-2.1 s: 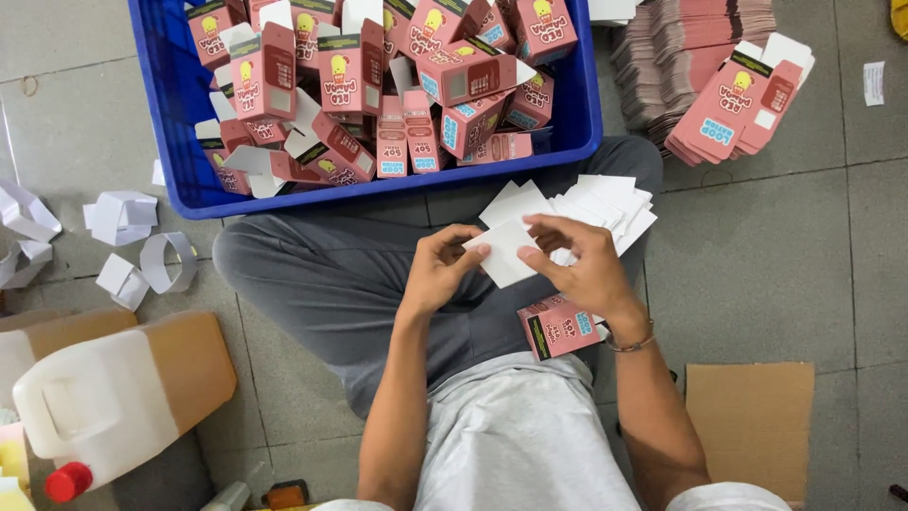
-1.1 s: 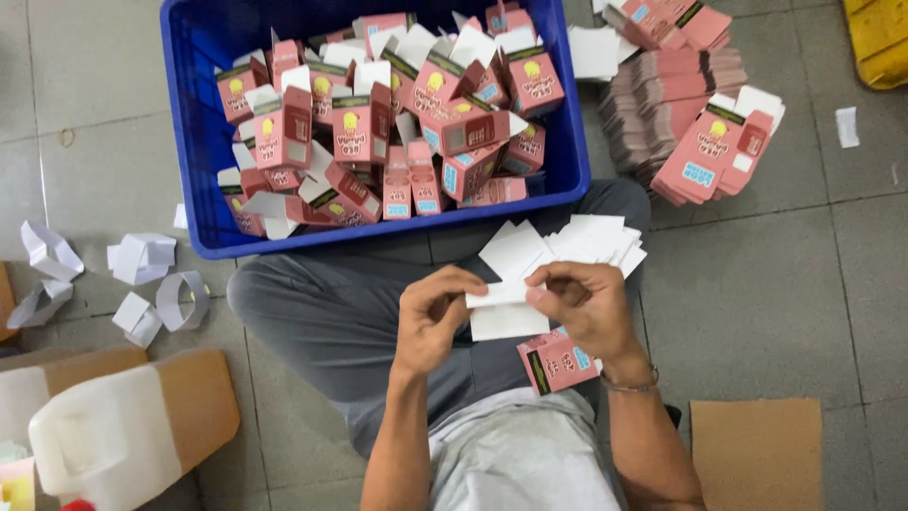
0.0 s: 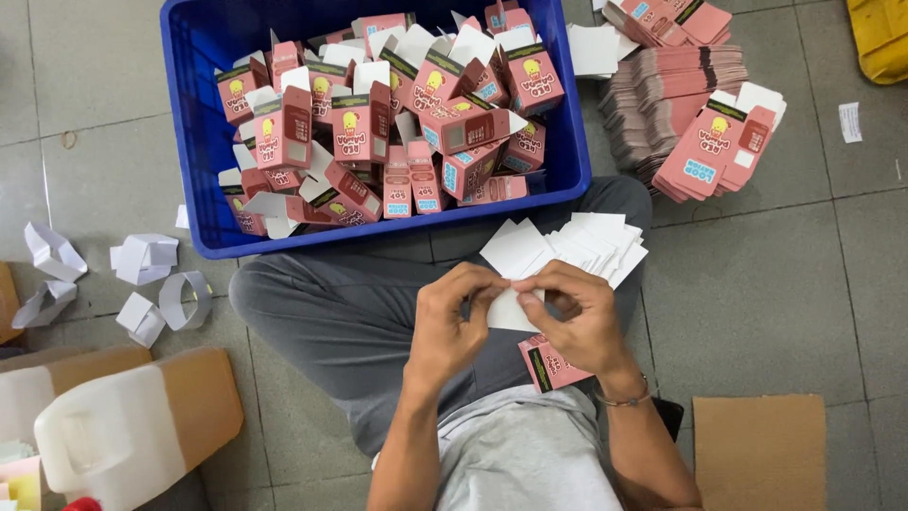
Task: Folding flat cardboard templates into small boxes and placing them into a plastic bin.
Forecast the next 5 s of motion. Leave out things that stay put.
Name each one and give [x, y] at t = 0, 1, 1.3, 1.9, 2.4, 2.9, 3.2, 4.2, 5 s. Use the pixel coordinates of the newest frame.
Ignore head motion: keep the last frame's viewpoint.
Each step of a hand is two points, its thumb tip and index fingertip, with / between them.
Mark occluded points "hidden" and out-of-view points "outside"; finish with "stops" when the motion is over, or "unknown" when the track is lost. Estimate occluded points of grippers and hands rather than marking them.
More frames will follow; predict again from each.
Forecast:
white cardboard insert: [511, 309] [521, 304] [525, 297] [533, 281] [515, 273] [520, 293] [520, 297] [525, 292] [564, 310]
pink cardboard box: [553, 363] [553, 363] [553, 363] [553, 363] [553, 363] [571, 328] [579, 326] [558, 305] [582, 302]
left hand: [492, 284]/[509, 287] [511, 326]/[513, 307] [510, 312]/[504, 301] [516, 290]/[512, 267] [513, 298]/[497, 248] [508, 330]/[500, 269] [509, 324]/[503, 269] [508, 330]/[540, 258] [529, 350]/[564, 336]
right hand: [521, 298]/[516, 289] [535, 335]/[536, 312] [540, 324]/[548, 313] [547, 295]/[591, 234] [627, 339]/[627, 356] [552, 374]/[576, 358] [547, 350]/[579, 337] [508, 325]/[552, 282] [528, 331]/[592, 294]

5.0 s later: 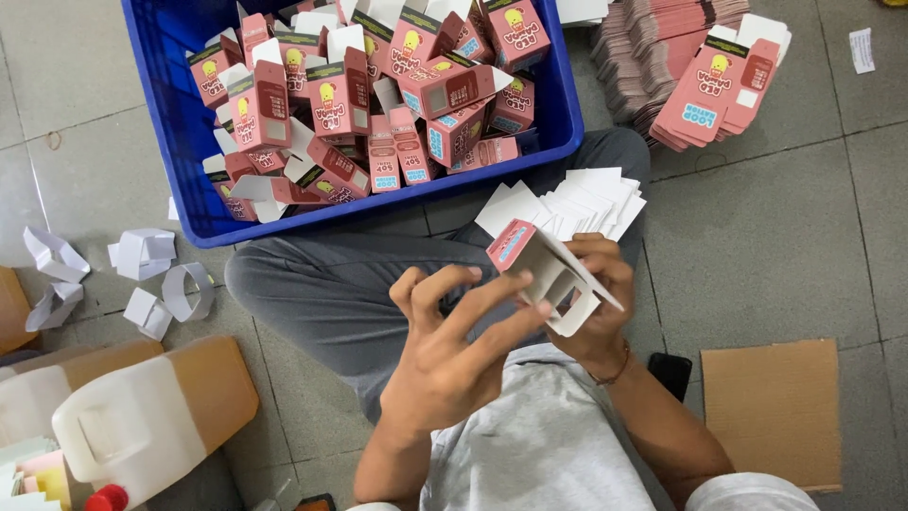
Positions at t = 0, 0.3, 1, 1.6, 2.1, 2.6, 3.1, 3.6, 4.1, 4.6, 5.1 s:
pink cardboard box: [553, 273] [555, 273] [414, 162] [371, 130] [375, 150] stops
pink cardboard box: [721, 84] [721, 84] [721, 84] [721, 84] [731, 72] [732, 58] [468, 251] [454, 277] [471, 269] [470, 287] [476, 284]
left hand: [514, 325]/[546, 309] [498, 319]/[459, 237] [379, 188]/[357, 168] [369, 175]/[350, 164] [455, 217]/[440, 202] [475, 226]/[462, 203] [497, 335]/[473, 178] [479, 359]/[478, 202] [486, 351]/[487, 223] [484, 350]/[480, 257] [482, 337]/[491, 253]
right hand: [518, 306]/[580, 263] [513, 303]/[564, 266] [558, 273]/[603, 231] [711, 134]/[752, 129] [676, 101]/[765, 85] [645, 130]/[745, 100] [470, 345]/[505, 208] [467, 326]/[467, 259] [472, 316]/[506, 289] [517, 324]/[545, 229] [516, 307]/[540, 245]

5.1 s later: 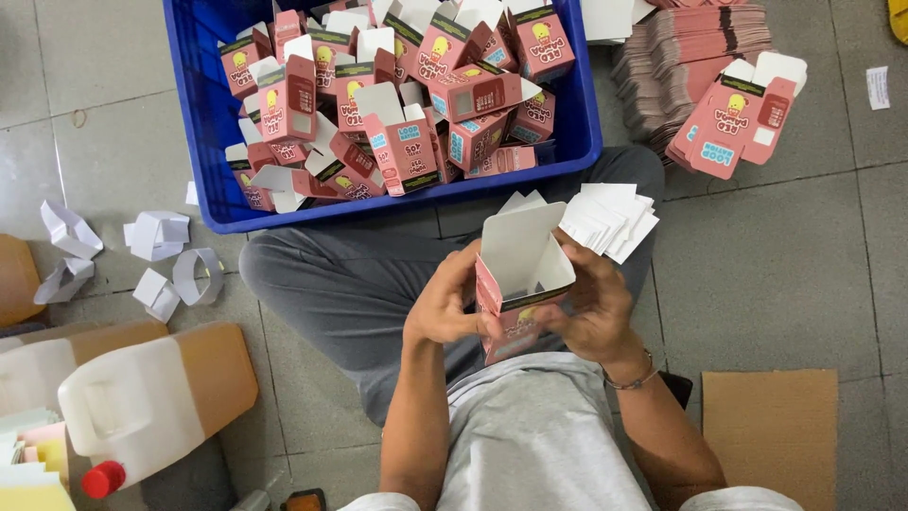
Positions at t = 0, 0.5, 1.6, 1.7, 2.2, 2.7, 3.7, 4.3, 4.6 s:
pink cardboard box: [521, 281] [533, 276] [531, 294] [533, 292] [522, 295] [532, 317] stops
left hand: [502, 338]/[516, 255] [515, 312]/[494, 236] [495, 302]/[522, 281] [499, 296]/[524, 282] [506, 304]/[460, 245] [497, 360]/[525, 290] [497, 298]/[519, 280] [495, 288]/[523, 273] [496, 291]/[526, 273]
right hand: [535, 311]/[564, 251] [536, 297]/[581, 235] [541, 318]/[553, 282] [542, 315]/[554, 282] [531, 322]/[542, 290] [541, 316]/[552, 275] [527, 312]/[532, 268] stops

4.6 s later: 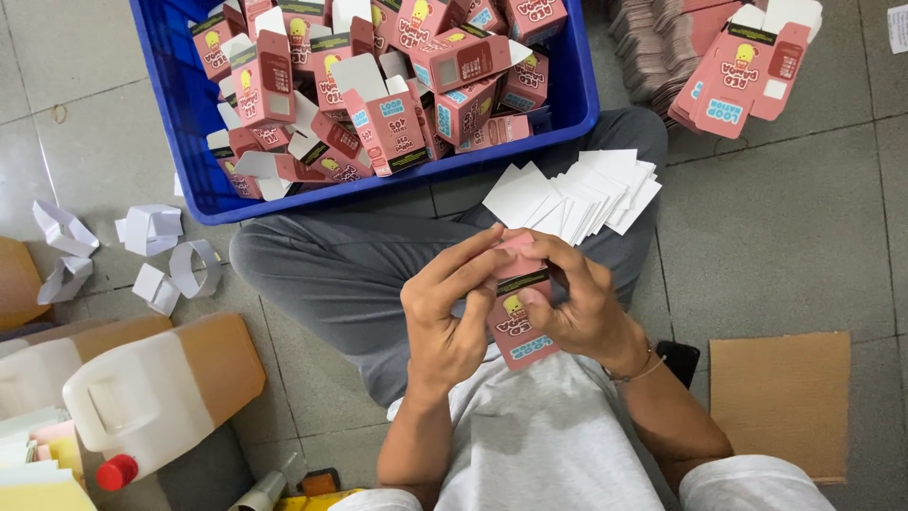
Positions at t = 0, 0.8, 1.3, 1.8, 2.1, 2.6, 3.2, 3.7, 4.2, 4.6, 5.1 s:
pink cardboard box: [521, 302] [516, 302] [516, 306] [518, 308] [520, 309] [517, 314] [507, 317] [503, 311] [502, 312] [503, 326] [509, 332]
left hand: [483, 277]/[514, 258] [500, 276]/[512, 257] [501, 279]/[517, 258] [495, 283]/[514, 263] [494, 282]/[514, 263] [511, 272]/[520, 255] [498, 268]/[509, 256] [490, 267]/[500, 249] [493, 267]/[504, 260] [491, 278]/[494, 271] [498, 292]/[503, 268]

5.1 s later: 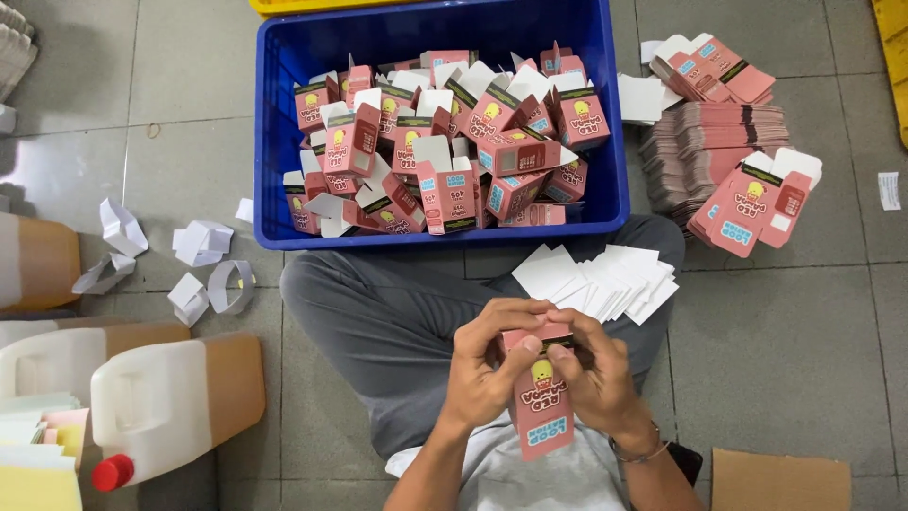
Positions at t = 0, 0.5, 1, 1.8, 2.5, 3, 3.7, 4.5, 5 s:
pink cardboard box: [539, 389] [524, 380] [524, 378] [512, 376] [521, 372] stops
left hand: [537, 349]/[545, 328] [506, 343]/[514, 318] [511, 333]/[522, 320] [521, 341]/[527, 331] [495, 342]/[503, 325] [487, 344]/[502, 332] [504, 348]/[507, 331] [509, 353]/[522, 335] [509, 372]/[513, 329]
right hand: [554, 352]/[550, 313] [534, 357]/[532, 318] [529, 341]/[523, 311] [498, 375]/[526, 324] [500, 379]/[525, 320] [498, 374]/[521, 318] [496, 366]/[516, 323] [498, 364]/[521, 332] [503, 359]/[525, 329]

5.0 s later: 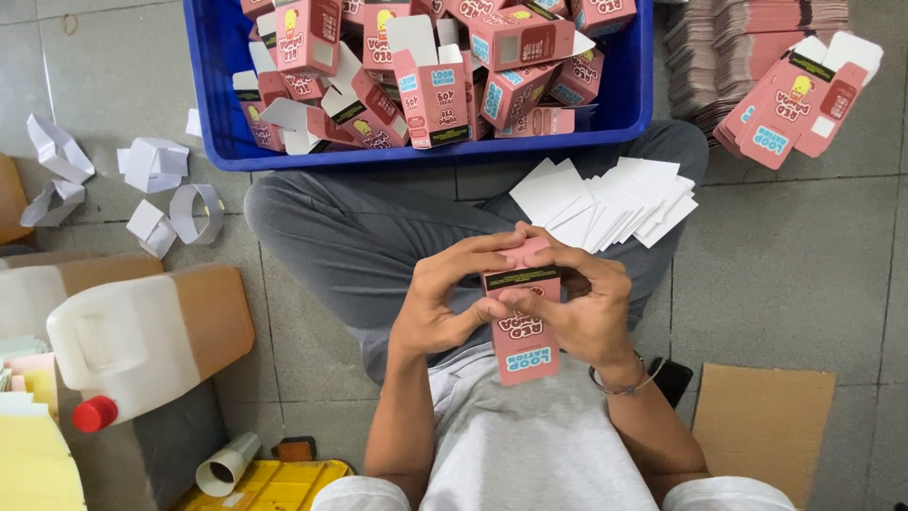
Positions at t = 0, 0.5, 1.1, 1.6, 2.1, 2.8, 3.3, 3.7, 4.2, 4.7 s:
pink cardboard box: [524, 312] [531, 297] [509, 229] outside outside stops
pink cardboard box: [803, 101] [803, 101] [803, 101] [803, 101] [803, 101] [811, 101] [825, 95] [825, 92] [610, 188] [602, 209]
left hand: [508, 311]/[512, 262] [510, 305]/[505, 266] [469, 226]/[461, 182] outside [548, 149]/[538, 124] [558, 212]/[548, 191] [556, 222]/[546, 195] [555, 216]/[546, 194] [572, 298]/[620, 144] [544, 306]/[600, 191]
right hand: [500, 295]/[526, 261] [508, 296]/[534, 254] [546, 258]/[597, 172] [655, 216]/[672, 193] [741, 107]/[859, 91] [755, 123]/[850, 87] [767, 116]/[861, 90] [726, 124]/[868, 100] [537, 277]/[636, 200] [540, 288]/[639, 184]

